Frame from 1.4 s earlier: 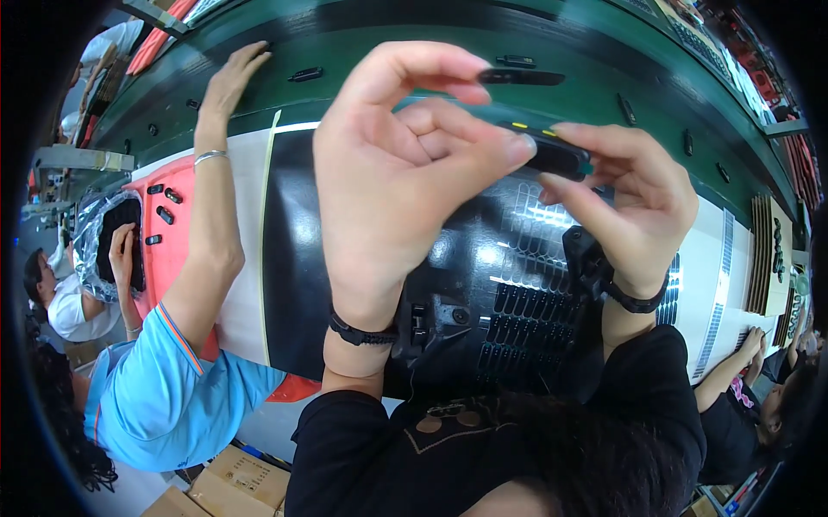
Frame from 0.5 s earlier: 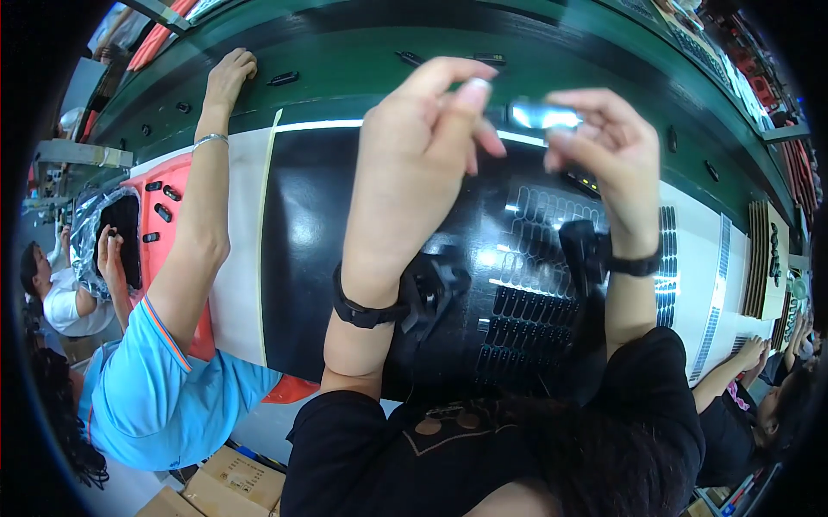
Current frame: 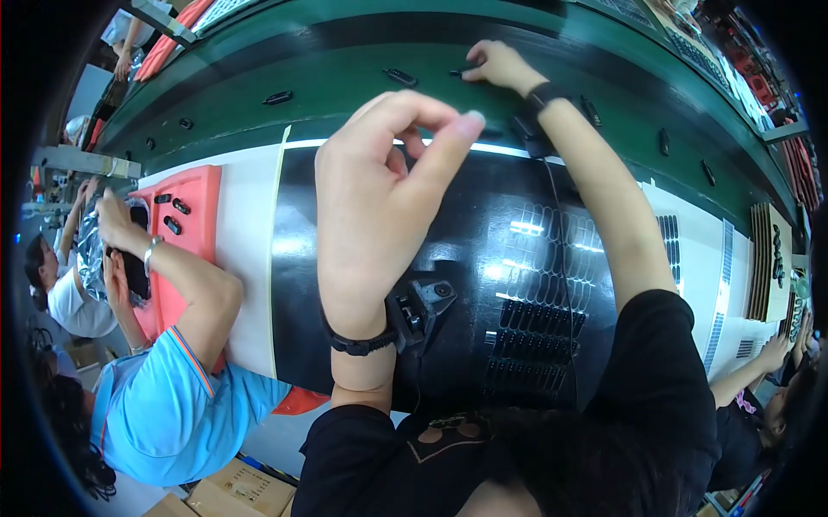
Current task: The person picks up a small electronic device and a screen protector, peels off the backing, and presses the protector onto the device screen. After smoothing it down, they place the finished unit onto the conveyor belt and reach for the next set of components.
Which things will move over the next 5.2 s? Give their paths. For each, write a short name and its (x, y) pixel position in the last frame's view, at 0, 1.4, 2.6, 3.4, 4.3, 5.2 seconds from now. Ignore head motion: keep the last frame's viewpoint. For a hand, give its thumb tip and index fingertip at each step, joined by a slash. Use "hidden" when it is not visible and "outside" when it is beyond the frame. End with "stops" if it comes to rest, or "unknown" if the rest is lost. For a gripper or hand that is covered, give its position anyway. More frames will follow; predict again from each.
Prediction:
small black electronic device: (466, 72) (549, 196) (517, 165) (536, 161) hidden hidden
small black electronic device: (591, 111) (591, 111) (591, 111) (591, 111) (469, 53) hidden
left hand: (463, 124)/(450, 122) (517, 171)/(485, 196) (539, 164)/(538, 153) (521, 144)/(517, 156) (496, 167)/(478, 150) (528, 318)/(533, 305)

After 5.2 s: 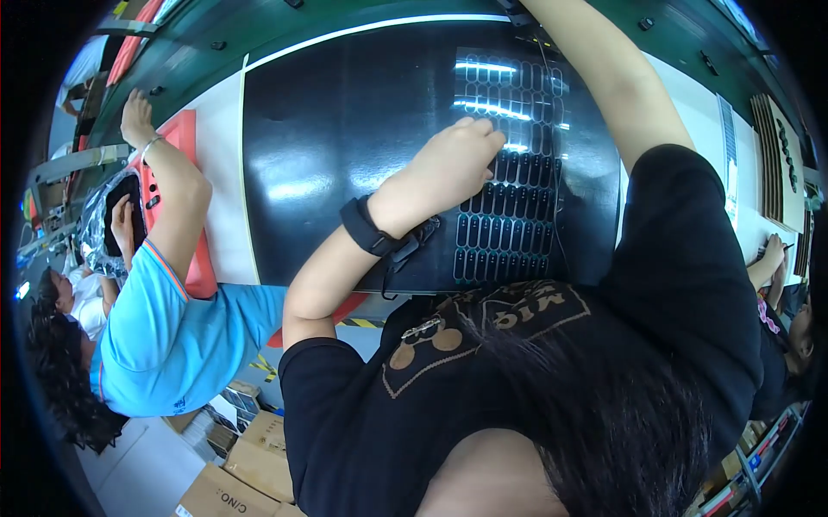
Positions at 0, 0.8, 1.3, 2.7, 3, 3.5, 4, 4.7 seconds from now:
small black electronic device: hidden (476, 88) hidden hidden hidden (445, 38) stops
left hand: (493, 166)/(494, 149) (469, 179)/(472, 171) (464, 6)/outside (468, 0)/outside (485, 6)/outside outside outside outside
right hand: outside (478, 98)/(481, 75) (523, 48)/(496, 12) (522, 37)/outside (524, 38)/outside (512, 19)/outside outside (422, 2)/outside

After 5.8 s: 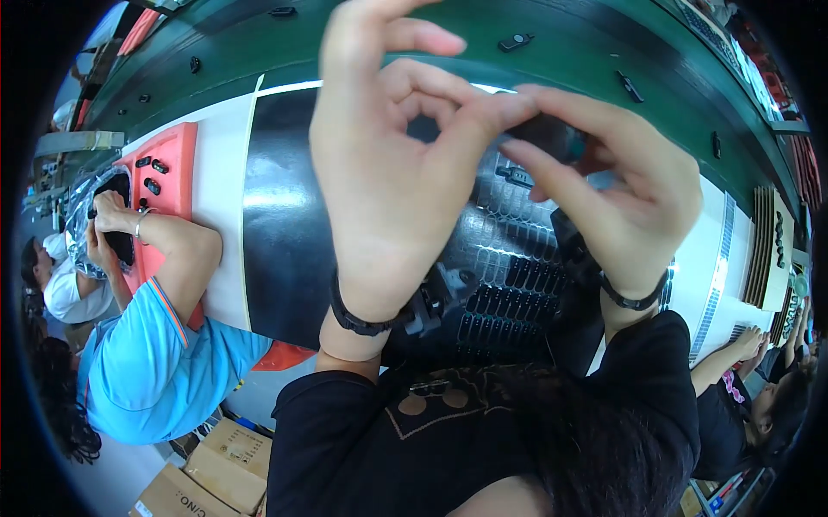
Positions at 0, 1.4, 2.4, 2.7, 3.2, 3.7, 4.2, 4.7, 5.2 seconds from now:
small black electronic device: (543, 131) (290, 24) stops
small black electronic device: (515, 41) (482, 58) (541, 105) (519, 102) (480, 44) stops
small black electronic device: (629, 87) (629, 87) (629, 87) (629, 87) (524, 48) (547, 119) (565, 215) (551, 210) (578, 224)
black screen protector: hidden (519, 113) (553, 118) hidden hidden hidden hidden hidden hidden
left hand: (511, 114)/outside (474, 108)/(455, 91) (474, 98)/(458, 92) (501, 88)/(490, 102) (465, 92)/(450, 96) (551, 261)/(558, 249) (548, 287)/(546, 284) (550, 269)/(551, 262) (578, 246)/(597, 223)
right hand: (537, 148)/(542, 90) (485, 82)/(479, 47) (545, 137)/(559, 81) (535, 121)/(533, 78) (512, 52)/(538, 37) (563, 181)/(558, 165) (573, 219)/(566, 205) (564, 206)/(554, 199) (559, 205)/(549, 185)

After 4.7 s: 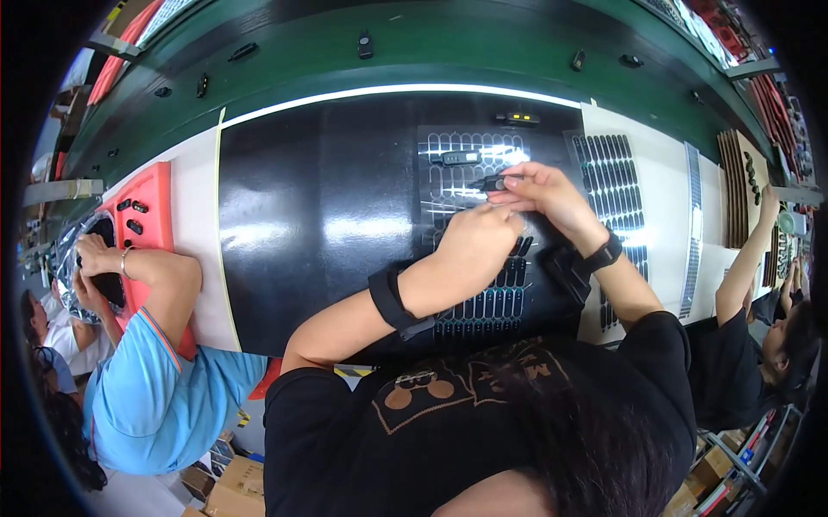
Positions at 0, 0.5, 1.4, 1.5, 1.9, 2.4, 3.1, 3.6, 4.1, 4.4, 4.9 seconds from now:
small black electronic device: (494, 184) (516, 188) (557, 173) (564, 171) (507, 127) (494, 112) (375, 27) stops
small black electronic device: (577, 59) (577, 59) (577, 59) (577, 59) (577, 59) (577, 59) (473, 29) (430, 82) (399, 90) (371, 98) (393, 109)
black screen protector: hidden hidden (522, 79) (533, 85) (478, 55) (439, 14) (418, 23) (335, 3) (356, 10) (364, 13) (380, 22)
black screen protector: hidden hidden hidden hidden hidden hidden hidden (441, 109) (453, 105) (447, 113) (468, 119)
left hand: (506, 241)/(504, 234) (501, 198)/(510, 170) (511, 181)/(479, 90) (518, 173)/(488, 90) (470, 139)/(448, 62) (473, 122)/(430, 33) (432, 128)/(412, 42) (400, 115)/(326, 20) (407, 109)/(338, 28) (403, 114)/(337, 29) (422, 109)/(384, 32)
right hand: (509, 179)/(499, 176) (499, 176)/(486, 160) (556, 190)/(567, 145) (558, 190)/(570, 143) (523, 158)/(528, 110) (512, 137)/(511, 94) (460, 38)/(491, 46) (444, 109)/(434, 60) (441, 130)/(437, 78) (445, 135)/(431, 88) (461, 138)/(449, 97)

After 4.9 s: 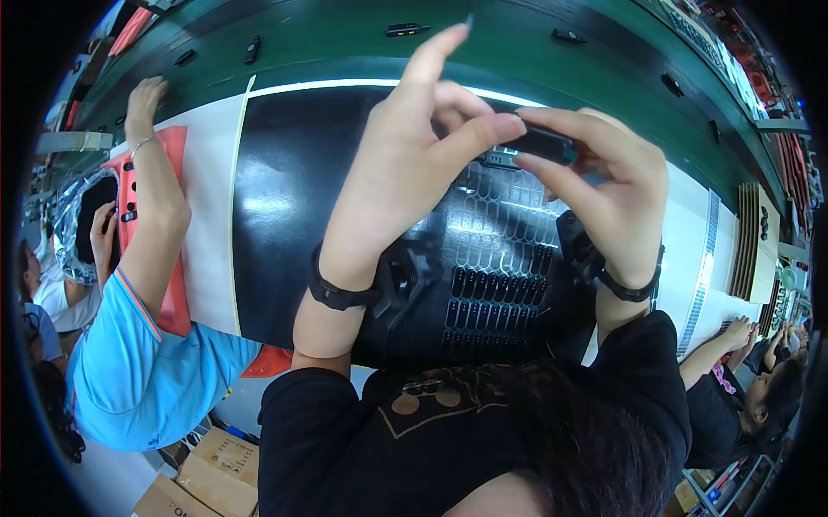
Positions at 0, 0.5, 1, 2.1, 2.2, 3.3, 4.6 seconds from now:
small black electronic device: (499, 159) (499, 159) (499, 159) (499, 159) (499, 159) (499, 159) (548, 148)
small black electronic device: (537, 140) (501, 48) (295, 36) stops
small black electronic device: (568, 36) (568, 36) (521, 11) (512, 140) (515, 138) (479, 24) (479, 24)
black screen protector: (470, 18) (450, 22) (461, 14) (487, 32) (490, 29) (500, 97) (555, 159)
left hand: (495, 122)/(471, 29) (468, 120)/(449, 40) (469, 126)/(442, 22) (479, 133)/(441, 30) (482, 126)/(451, 25) (492, 111)/(479, 101) (492, 137)/(469, 150)
right hand: (532, 162)/(529, 117) (523, 48)/(512, 33) (522, 25)/(530, 14) (500, 162)/(505, 112) (508, 161)/(513, 111) (563, 137)/(576, 109) (542, 180)/(556, 123)

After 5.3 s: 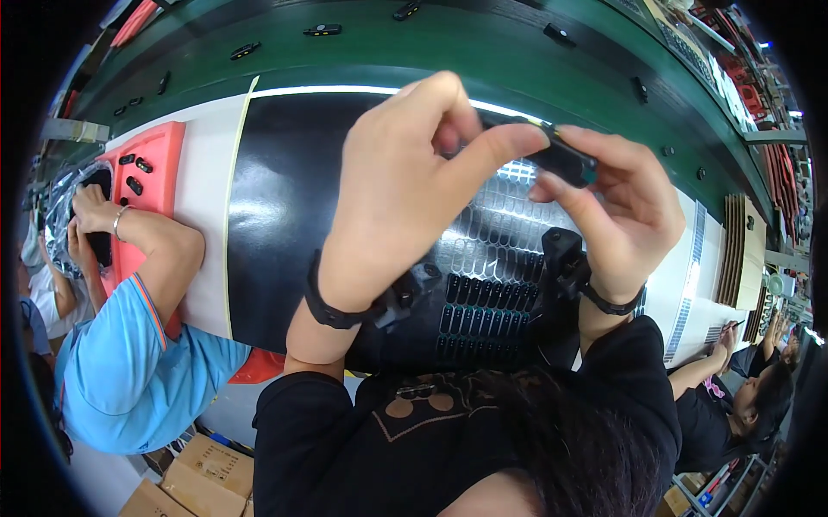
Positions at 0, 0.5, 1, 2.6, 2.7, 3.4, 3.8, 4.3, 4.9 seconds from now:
small black electronic device: (554, 154) (503, 62) (469, 75) stops
small black electronic device: (559, 35) (559, 35) (561, 194) (507, 45) (515, 65) (530, 138) (515, 143) (507, 144) (460, 47)
black screen protector: hidden hidden hidden (517, 152) (517, 152) (544, 163) (534, 161) (534, 153) hidden
black screen protector: hidden hidden hidden (455, 51) (474, 32) (501, 60) (485, 70) (513, 72) (459, 69)
left hand: (484, 125)/(460, 141) (458, 112)/(449, 109) (539, 256)/(540, 251) (469, 150)/(423, 38) (472, 152)/(416, 30) (495, 152)/(435, 35) (491, 148)/(437, 53) (497, 144)/(468, 60) (448, 122)/(441, 82)
right hand: (546, 181)/(560, 127) (521, 79)/(516, 45) (545, 212)/(558, 170) (498, 61)/(504, 26) (508, 88)/(519, 42) (518, 192)/(538, 128) (513, 180)/(532, 130) (530, 172)/(527, 120) (523, 13)/(543, 12)

